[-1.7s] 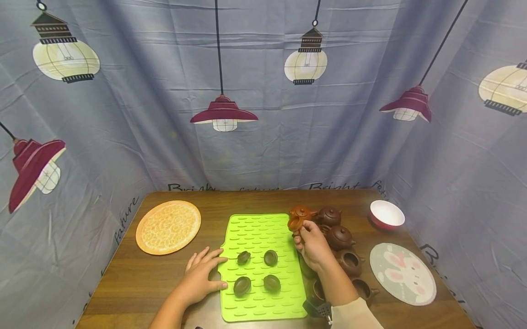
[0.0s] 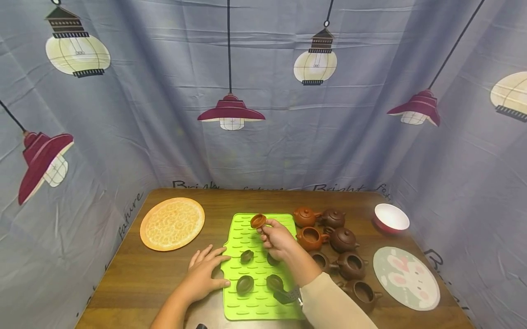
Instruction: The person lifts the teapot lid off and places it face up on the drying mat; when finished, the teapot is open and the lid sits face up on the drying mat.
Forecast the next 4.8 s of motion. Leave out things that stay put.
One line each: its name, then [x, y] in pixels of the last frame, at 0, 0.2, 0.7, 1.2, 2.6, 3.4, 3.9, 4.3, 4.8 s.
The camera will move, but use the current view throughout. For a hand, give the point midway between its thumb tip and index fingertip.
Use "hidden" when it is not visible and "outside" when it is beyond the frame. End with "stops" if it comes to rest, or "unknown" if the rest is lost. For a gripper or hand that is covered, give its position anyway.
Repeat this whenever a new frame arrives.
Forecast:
orange clay teapot lid: [258, 221] [250, 226] [244, 236] [245, 240] stops
right hand: [265, 224] [259, 229] [253, 239] [255, 242] [297, 228] [349, 229] [353, 235] [355, 232] [353, 227]

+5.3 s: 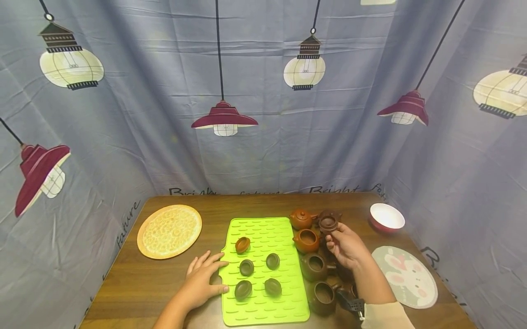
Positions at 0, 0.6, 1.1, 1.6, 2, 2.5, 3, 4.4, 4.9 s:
dark brown teapot lid: [328, 223] [308, 224] [286, 227] [272, 233] [270, 240] [268, 244] stops
right hand: [333, 227] [312, 227] [291, 230] [280, 236] [276, 244] [277, 247] [283, 245] [309, 214] [307, 214]

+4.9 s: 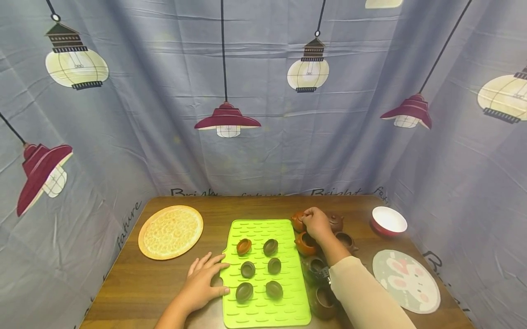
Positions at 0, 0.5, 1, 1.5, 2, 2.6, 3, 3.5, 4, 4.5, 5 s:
small orange clay teapot lid: [302, 217] [304, 211] [295, 207] [277, 209] [259, 214] [248, 225] [246, 228] stops
right hand: [309, 216] [312, 212] [299, 209] [282, 210] [264, 217] [254, 229] [252, 230] [253, 231] [259, 228] [277, 210] [322, 212]

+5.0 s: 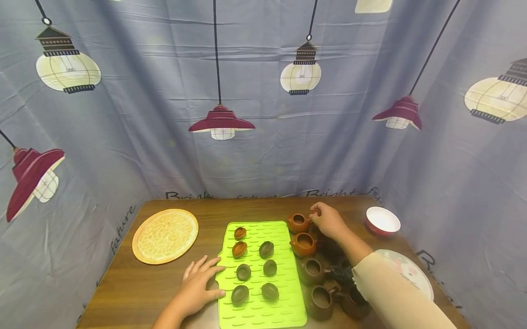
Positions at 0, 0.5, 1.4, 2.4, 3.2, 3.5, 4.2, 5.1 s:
small dark brown teapot lid: [326, 220] [326, 220] [328, 221] [323, 210] [302, 206] [290, 210] [270, 219] [264, 231]
right hand: [316, 213] [335, 219] [334, 220] [332, 211] [306, 208] [294, 211] [275, 221] [272, 234]

